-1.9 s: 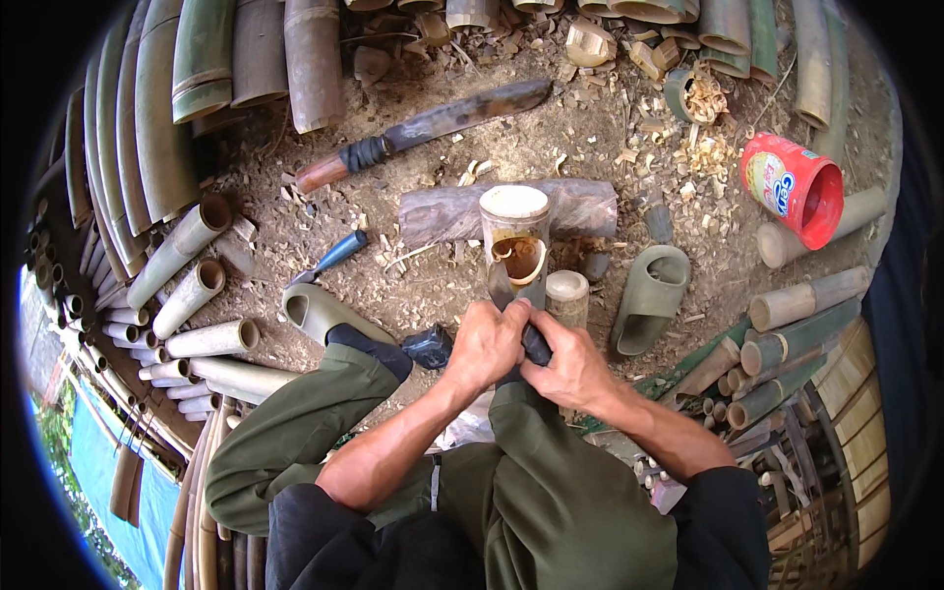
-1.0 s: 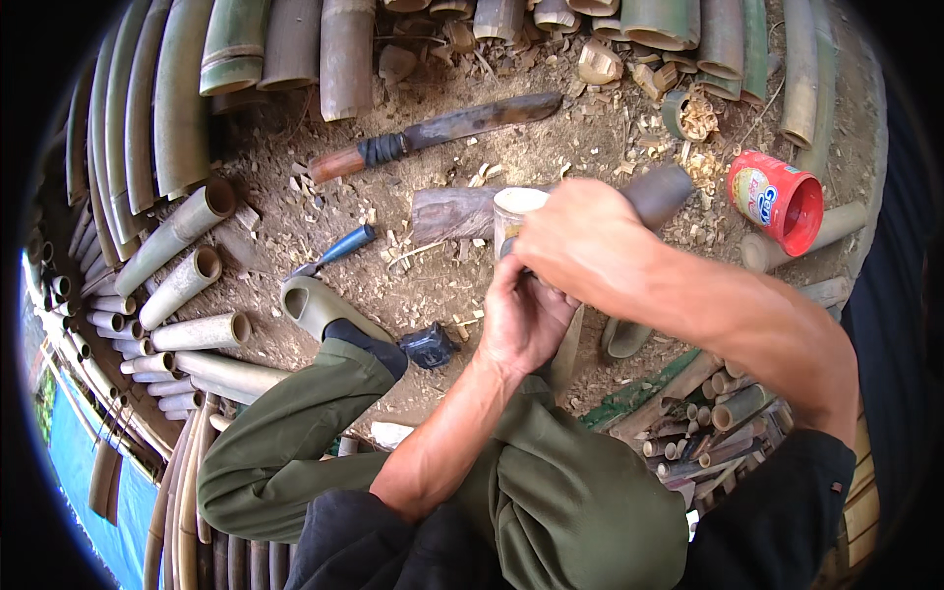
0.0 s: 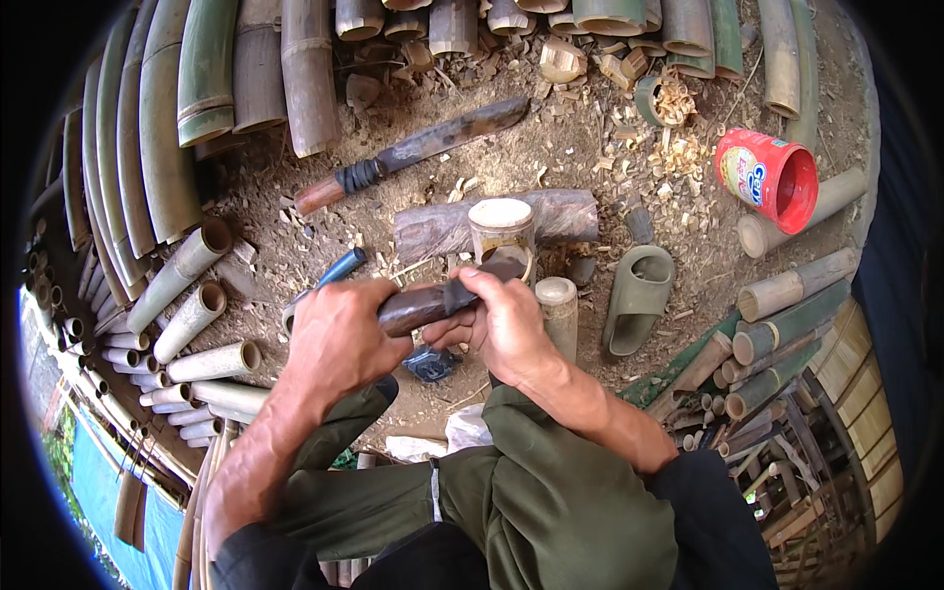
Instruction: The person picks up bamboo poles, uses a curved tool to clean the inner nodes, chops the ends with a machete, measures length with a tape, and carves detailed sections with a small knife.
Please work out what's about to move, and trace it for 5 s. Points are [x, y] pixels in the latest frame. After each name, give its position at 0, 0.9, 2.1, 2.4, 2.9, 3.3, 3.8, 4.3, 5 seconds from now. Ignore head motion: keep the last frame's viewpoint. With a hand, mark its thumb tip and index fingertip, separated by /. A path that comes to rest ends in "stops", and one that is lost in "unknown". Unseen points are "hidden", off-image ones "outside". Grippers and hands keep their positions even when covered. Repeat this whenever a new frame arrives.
curved knife with dark handle: [457, 294] [473, 337] [486, 336] [508, 336] [464, 310] [472, 180] [468, 330] [581, 311] [515, 321]
left hand: [399, 335]/[392, 301] [428, 372]/[431, 342] [416, 358]/[425, 342] [482, 387]/[479, 356] [433, 351]/[428, 331] [492, 237]/[476, 239] [424, 362]/[425, 341] [599, 346]/[604, 306] [518, 303]/[508, 340]
right hand: [474, 266]/[437, 284] [474, 325]/[466, 326] [499, 327]/[479, 323] [503, 318]/[497, 322] [454, 309]/[447, 305] [544, 257]/[525, 239] [477, 323]/[460, 322] [608, 341]/[595, 289] [513, 347]/[513, 323]

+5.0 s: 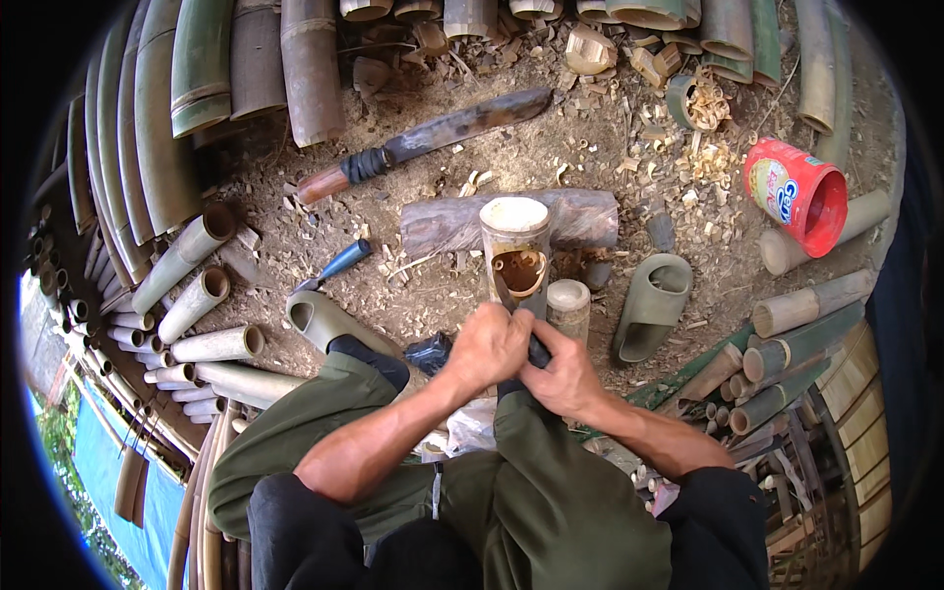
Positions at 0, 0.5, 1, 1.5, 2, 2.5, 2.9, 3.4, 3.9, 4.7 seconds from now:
curved knife with dark handle: [522, 327] [566, 285] [611, 320] [632, 380] [624, 293] [657, 278] [654, 260] [549, 380] [563, 362] [553, 373]
left hand: [526, 309]/[513, 346] [564, 273]/[588, 306] [608, 390]/[587, 323] [626, 421]/[614, 358] [545, 296]/[493, 251] [546, 284]/[509, 246] [543, 290]/[511, 244] [536, 304]/[516, 246] [553, 286]/[516, 248] [533, 307]/[511, 248]
right hand: [518, 356]/[519, 329] [589, 306]/[584, 278] [579, 318]/[597, 322] [623, 377]/[632, 344] [590, 298]/[604, 272] [651, 267]/[658, 251] [671, 228]/[664, 230] [534, 419]/[528, 406] [546, 394]/[543, 384] [546, 411]/[532, 401]

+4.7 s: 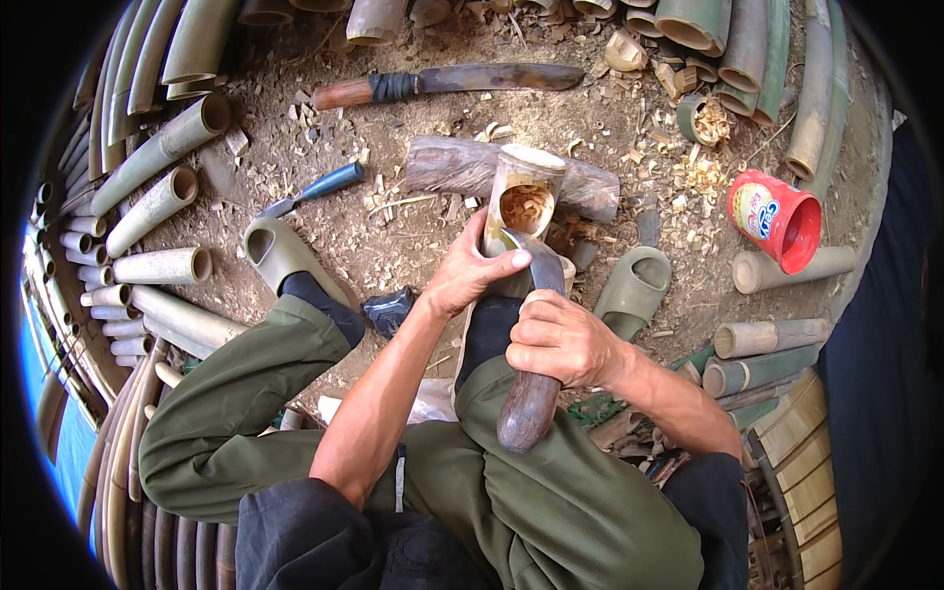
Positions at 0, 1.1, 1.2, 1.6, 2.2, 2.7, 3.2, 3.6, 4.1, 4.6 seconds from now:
curved knife with dark handle: [540, 332] [634, 197] [627, 195] [682, 190] [669, 208] stops
green bamboo tube with carved oval hole: [515, 236] [517, 233] [517, 232] [505, 263] stops
brown bamboo pole: [379, 21] [379, 21] [379, 21] [379, 21] outside [258, 71] hidden hidden hidden outside
short tan bamboo tube: [548, 305] [548, 305] [548, 305] [548, 305] [548, 305] [548, 305] [548, 305] [657, 414] hidden hidden
left hand: [530, 257]/[508, 208] [558, 216]/[503, 210] [552, 213]/[503, 212] [459, 222]/[431, 201] [357, 79]/[380, 70] outside unknown
right hand: [527, 372]/[517, 355] [620, 182]/[634, 170] [611, 177]/[624, 166] [665, 170]/[668, 157] [624, 216]/[653, 178] [394, 397]/[388, 285] [505, 378]/[544, 359] [599, 455]/[643, 420] unknown

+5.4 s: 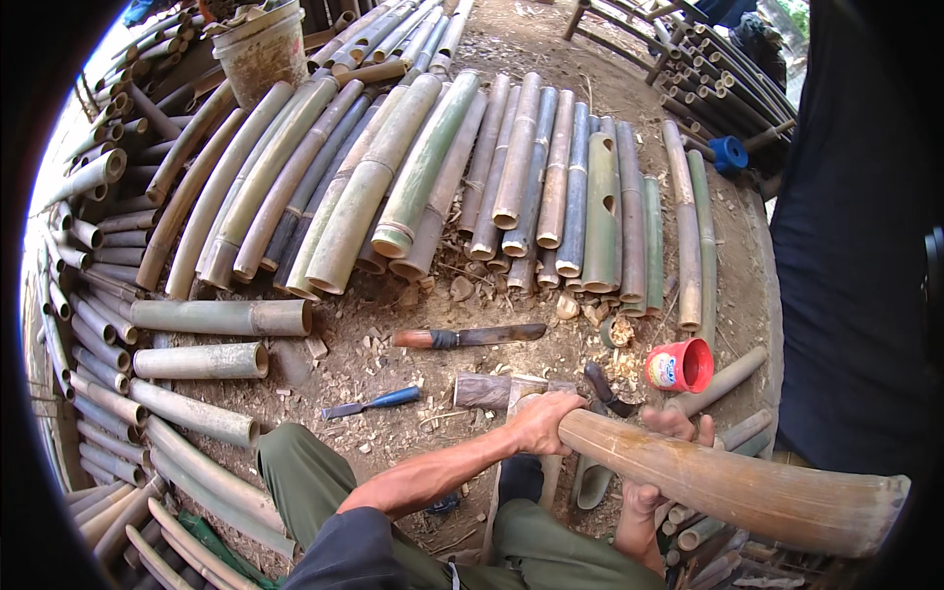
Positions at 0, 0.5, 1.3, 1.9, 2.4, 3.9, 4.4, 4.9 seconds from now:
brown bamboo pole: [664, 462] [699, 495] [591, 204] [591, 183] stops
brown bamboo pole: [518, 149] [518, 149] [527, 146] [567, 286] [544, 322] [740, 463] [737, 469] [732, 474]
left hand: [571, 447]/[585, 407] [608, 499]/[641, 464] [520, 220]/[487, 201] [495, 356]/[526, 296] [562, 384]/[537, 295] [683, 484]/[719, 436] [674, 486]/[712, 444] [673, 488]/[708, 443]
right hand: [636, 494]/[700, 420] [786, 523]/[793, 477] [576, 284]/[604, 265] [582, 391]/[558, 345] [562, 483]/[578, 464] unknown

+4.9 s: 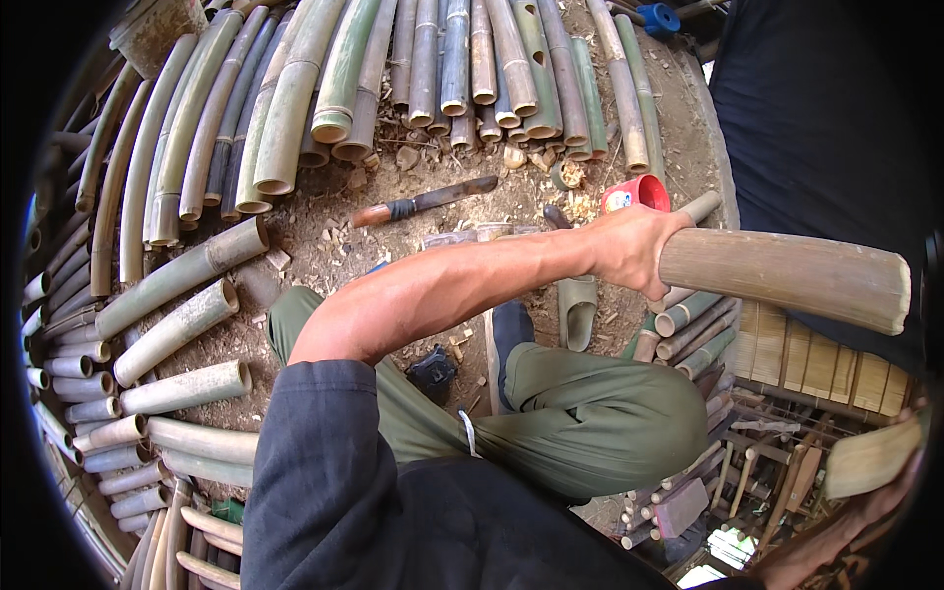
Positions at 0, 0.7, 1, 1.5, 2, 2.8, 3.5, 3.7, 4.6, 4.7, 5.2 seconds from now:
curved knife with dark handle: [558, 218] [562, 225] [564, 227] [567, 232] [605, 282] [584, 277] hidden hidden hidden hidden [598, 268]
brown bamboo pole: [715, 263] [695, 258] [614, 205] [694, 247] [730, 259] [736, 267] [686, 250] [641, 265] [631, 266] [627, 279] [721, 260]
short tan bamboo tube: [873, 457] [864, 440] [650, 334] [531, 314] stops
left hand: [661, 287]/[682, 241] [603, 267]/[608, 230] [483, 257]/[487, 223] [635, 292]/[635, 210] [666, 314]/[691, 207] [685, 312]/[695, 206] [632, 289]/[647, 209] [598, 285]/[596, 234] [594, 286]/[604, 238] [594, 298]/[607, 251] [725, 298]/[750, 230]
right hand: [893, 450]/[916, 404] [849, 478]/[861, 402] [655, 387]/[679, 342] [535, 226]/[549, 223] [576, 280]/[587, 271] [548, 279]/[546, 267] [651, 315]/[674, 233] [673, 300]/[684, 217] [698, 322]/[694, 230] [693, 350]/[700, 253] [874, 325]/[868, 245]

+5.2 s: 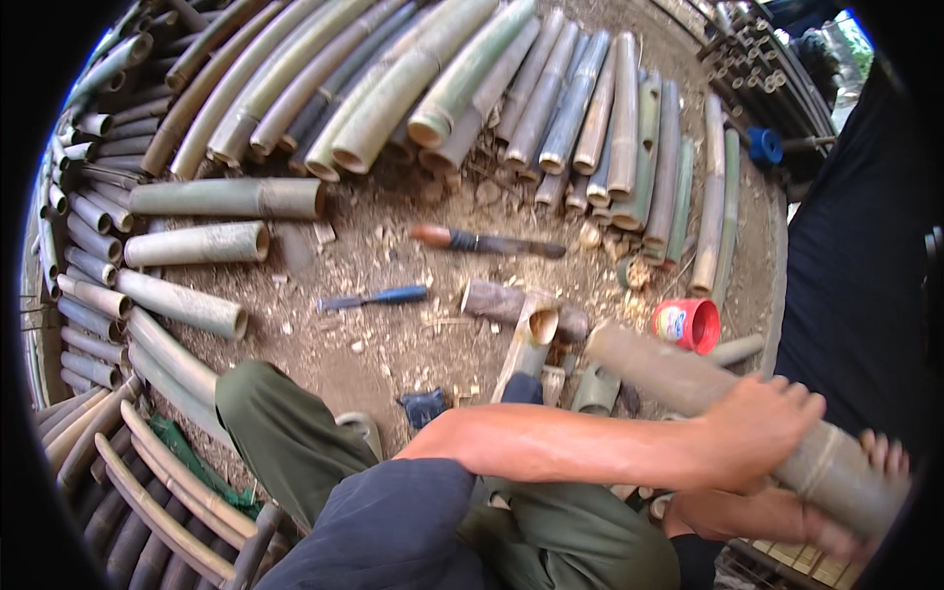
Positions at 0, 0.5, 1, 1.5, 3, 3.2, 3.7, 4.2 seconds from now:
green bamboo tube with carved oval hole: [528, 358] [528, 358] [528, 358] [522, 374] [497, 382] [496, 384] [515, 391] [515, 391]
brown bamboo pole: [760, 425] [556, 171] [554, 145] stops
black tape measure: [422, 409] [422, 409] [422, 409] hidden hidden hidden [438, 395] [513, 429]
left hand: [753, 463]/[803, 405] [542, 274]/[511, 240] [497, 305]/[481, 305] [542, 357]/[528, 339] [477, 421]/[499, 414] [484, 428]/[508, 416] [447, 418]/[428, 377] [528, 423]/[517, 390]
right hand: [870, 522]/[893, 445] [580, 383]/[606, 363] [518, 443]/[543, 437] [538, 424]/[559, 418] [540, 439]/[556, 431] [539, 440]/[554, 431] [569, 433]/[587, 411] [538, 420]/[522, 424]

